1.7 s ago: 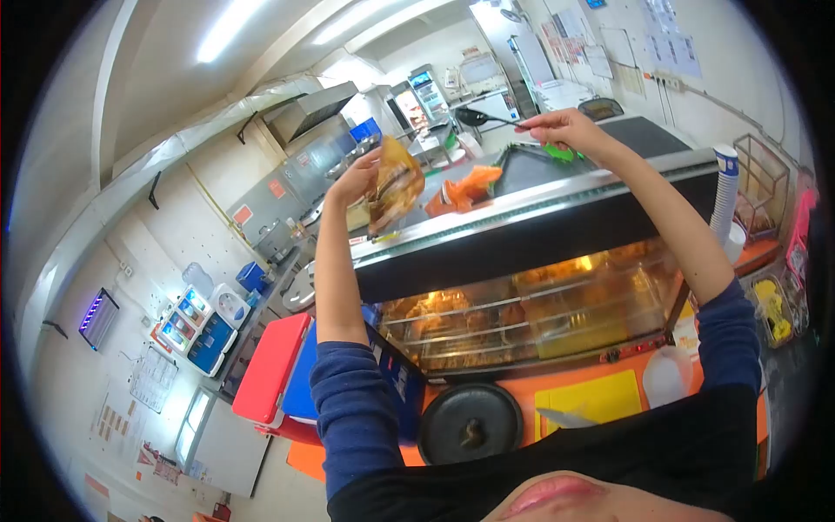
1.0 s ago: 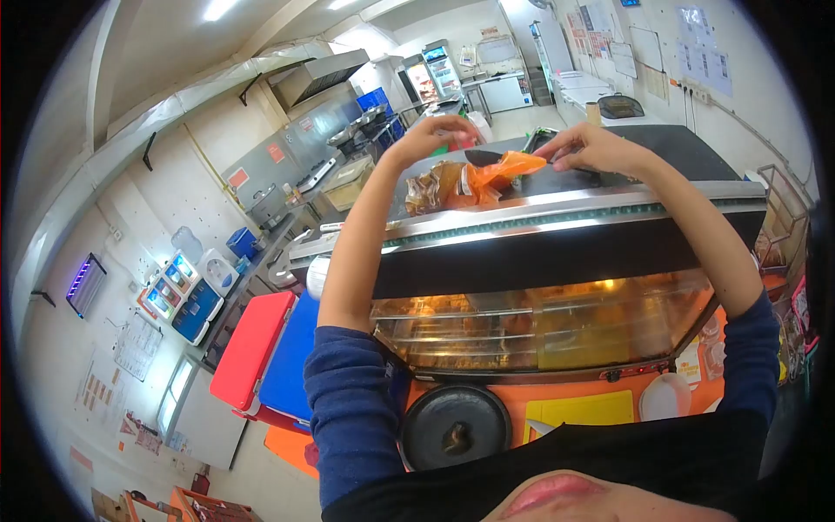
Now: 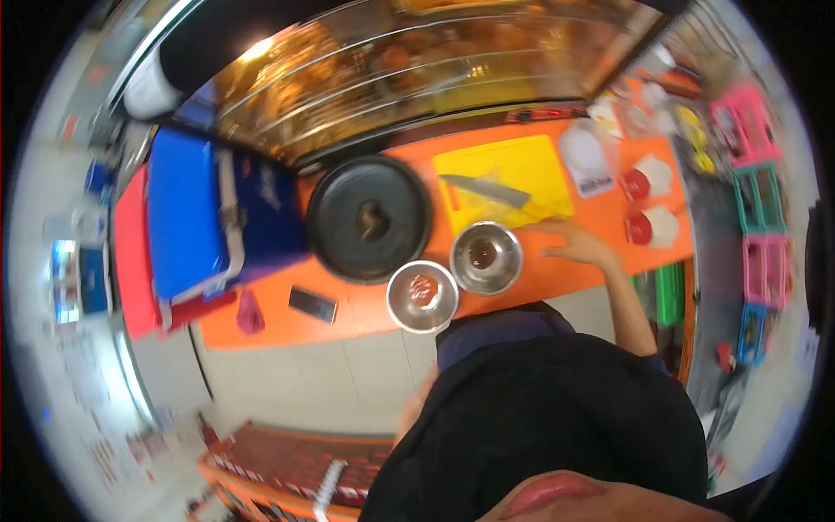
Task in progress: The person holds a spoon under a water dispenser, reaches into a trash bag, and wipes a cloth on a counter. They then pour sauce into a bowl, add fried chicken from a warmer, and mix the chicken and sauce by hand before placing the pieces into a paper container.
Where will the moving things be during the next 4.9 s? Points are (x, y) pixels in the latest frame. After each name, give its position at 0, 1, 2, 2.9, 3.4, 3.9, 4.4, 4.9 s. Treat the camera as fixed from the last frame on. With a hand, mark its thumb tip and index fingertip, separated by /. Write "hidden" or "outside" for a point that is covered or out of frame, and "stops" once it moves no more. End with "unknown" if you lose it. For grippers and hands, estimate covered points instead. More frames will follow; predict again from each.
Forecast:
yellow-handled knife: (506, 196) (552, 183) (539, 186) stops
white order receipt: (149, 89) (149, 89) (149, 89) (149, 89) (149, 89) (149, 89) (304, 94) (597, 74)
left hand: (434, 378)/(433, 376) (517, 188)/(502, 174) (498, 183)/(492, 180) (493, 270)/(502, 247) (534, 300)/(537, 293) (332, 199)/(341, 194) (306, 102)/(263, 66) (587, 75)/(600, 76)
right hand: (545, 246)/(534, 222) (562, 229)/(569, 218) (566, 185)/(584, 177) (496, 270)/(497, 264) (587, 242)/(556, 209) (656, 212)/(638, 183) (646, 204)/(632, 187) (636, 196)/(626, 183)

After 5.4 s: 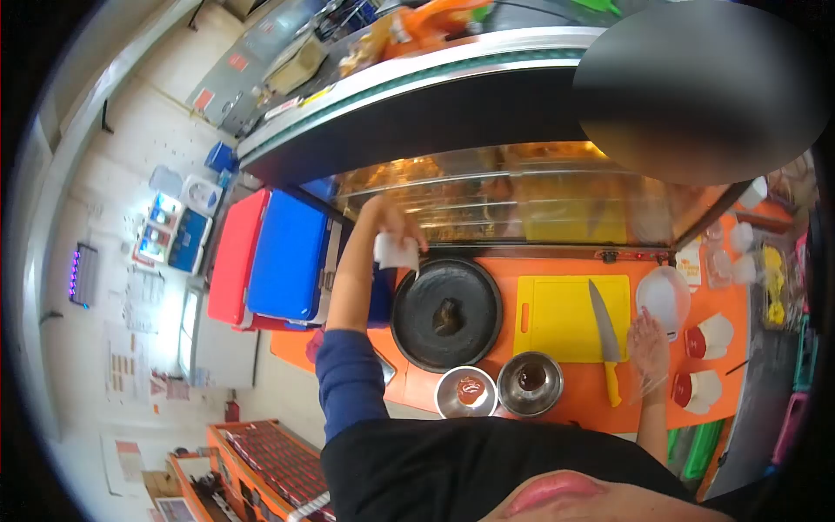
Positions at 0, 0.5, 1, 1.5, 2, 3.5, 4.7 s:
white order receipt: (395, 251) (500, 260) (357, 365) (335, 405) (346, 391) (395, 410) (442, 369)
sliding glass warmer door: (437, 202) (540, 199) (627, 184) (627, 184) (627, 184) hidden hidden
large fried chicken piece: hidden hidden hidden hidden (471, 295) (552, 392) (530, 375)
left hand: (400, 253)/(428, 253) (494, 268)/(522, 277) (362, 388)/(347, 359) (342, 424)/(327, 401) (352, 413)/(337, 381) (406, 447)/(369, 393) (457, 405)/(427, 347)
right hand: (657, 321)/(646, 311) (589, 335)/(576, 330) (395, 220)/(399, 204) (387, 207)/(392, 194) (468, 306)/(463, 291) (546, 406)/(557, 387) (518, 381)/(520, 365)

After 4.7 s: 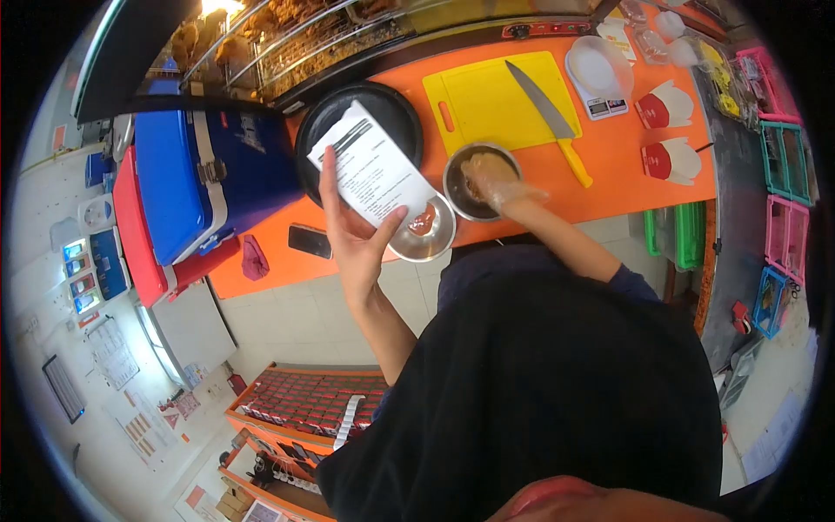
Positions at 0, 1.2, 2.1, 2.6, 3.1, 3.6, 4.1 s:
white order receipt: (370, 170) (426, 3) (300, 67) (354, 193) (351, 253) (363, 254) (375, 237)
sliding glass warmer door: hidden outside outside (300, 4) stops
left hand: (413, 209)/(337, 147) (391, 17)/outside (283, 83)/(323, 55) (346, 220)/(363, 174) (356, 279)/(348, 230) (370, 279)/(357, 230) (379, 264)/(366, 213)
right hand: (475, 183)/(468, 166) (618, 128)/(617, 117) (606, 10)/outside outside outside outside unknown

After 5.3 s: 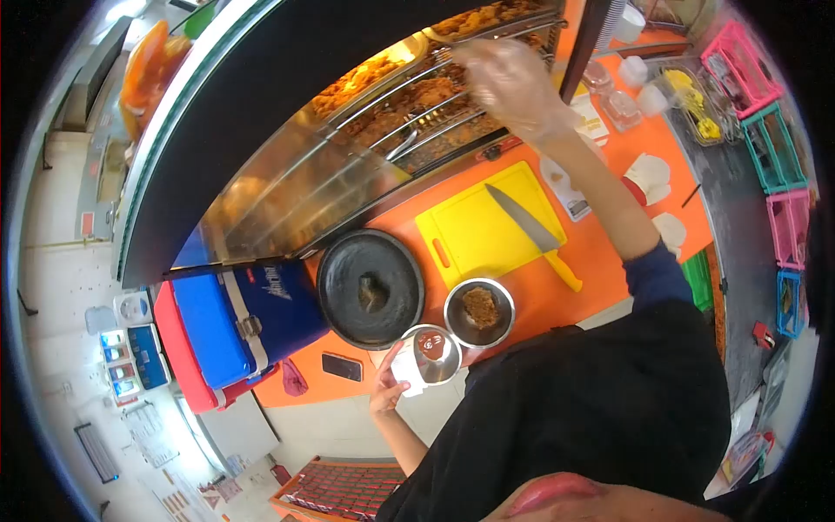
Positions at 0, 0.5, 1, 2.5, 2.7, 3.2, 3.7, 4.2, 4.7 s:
right hand: (480, 79)/(466, 59) (335, 68)/(335, 58) (371, 32)/(367, 22) (418, 61)/(394, 44) (394, 37)/(383, 26) (413, 19)/(412, 10) (413, 7)/outside (475, 42)/(461, 22) (589, 162)/(593, 150)

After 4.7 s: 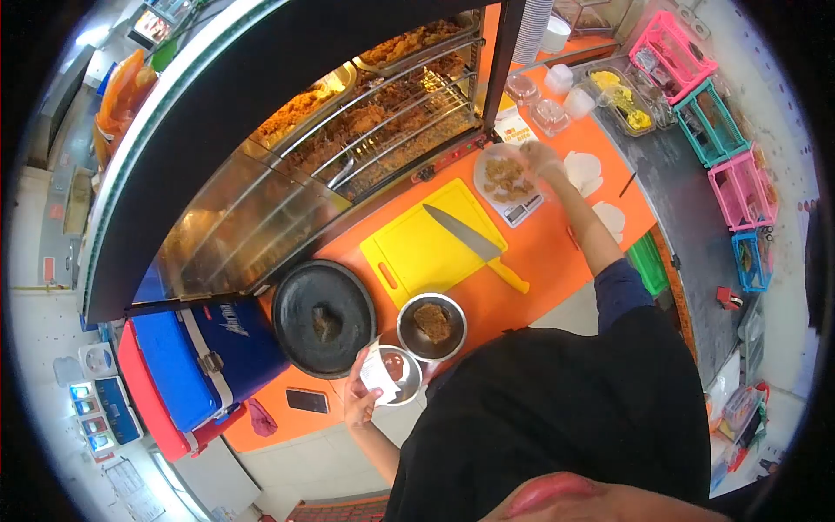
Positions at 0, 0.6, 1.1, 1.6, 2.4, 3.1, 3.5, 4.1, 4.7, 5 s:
white order receipt: (378, 373) (388, 376) (392, 369) (352, 379) (325, 435) (316, 448) (337, 427) (450, 405) (465, 362) (466, 362)
translucent plastic bowl: (505, 174) (505, 174) (505, 174) (501, 175) (392, 329) (377, 365) (505, 192) (502, 174) stops
portion of small fried chicken bites: (505, 177) (505, 177) (505, 177) (502, 177) (405, 309) (392, 370) stops
left hand: (384, 394)/(367, 354) (395, 394)/(376, 355) (397, 389)/(378, 349) (368, 390)/(328, 370) (363, 447)/(309, 430) (350, 462)/(299, 441) (368, 438)/(317, 423) (427, 391)/(435, 391) (441, 351)/(448, 358) (442, 349)/(451, 359)
right hand: (520, 169)/(523, 157) (522, 147)/(512, 144) (456, 96)/(443, 82) (516, 177)/(512, 178) (424, 340)/(423, 331) (413, 366)/(399, 351) (505, 215)/(511, 204) (434, 326)/(425, 308) (429, 330)/(417, 316) (436, 334)/(420, 326)

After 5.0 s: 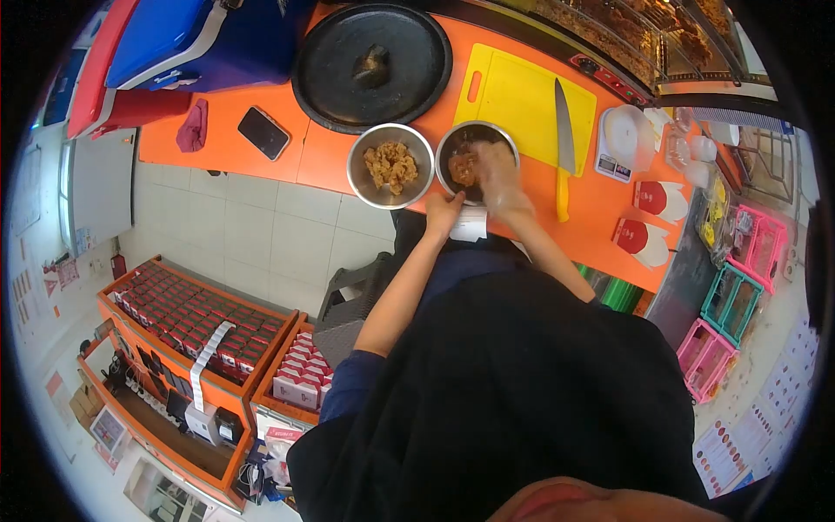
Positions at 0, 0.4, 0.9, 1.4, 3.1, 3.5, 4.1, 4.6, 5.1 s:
white order receipt: (468, 223) (469, 223) (468, 219) (468, 217) (480, 200) (469, 216) (466, 219) (461, 222) (478, 226)
large fried chicken piece: (466, 166) (469, 160) (467, 165) (471, 172) (484, 158) (485, 166) (493, 182) (489, 177) (494, 181)
steel bowl with dark sauce: (478, 162) (478, 163) (479, 162) (478, 161) (490, 154) (486, 165) (487, 169) (490, 171) (504, 171)
left hand: (461, 191)/(456, 207) (462, 191)/(455, 207) (463, 190)/(456, 203) (463, 192)/(455, 202) (476, 179)/(468, 177) (469, 194)/(460, 197) (465, 193)/(456, 203) (464, 191)/(454, 196) (484, 194)/(472, 195)
right hand: (483, 171)/(477, 150) (470, 174)/(468, 147) (479, 152)/(473, 143) (479, 174)/(466, 169) (458, 202)/(441, 189) (499, 164)/(500, 144) (496, 190)/(483, 170) (496, 194)/(475, 181) (493, 196)/(497, 171)

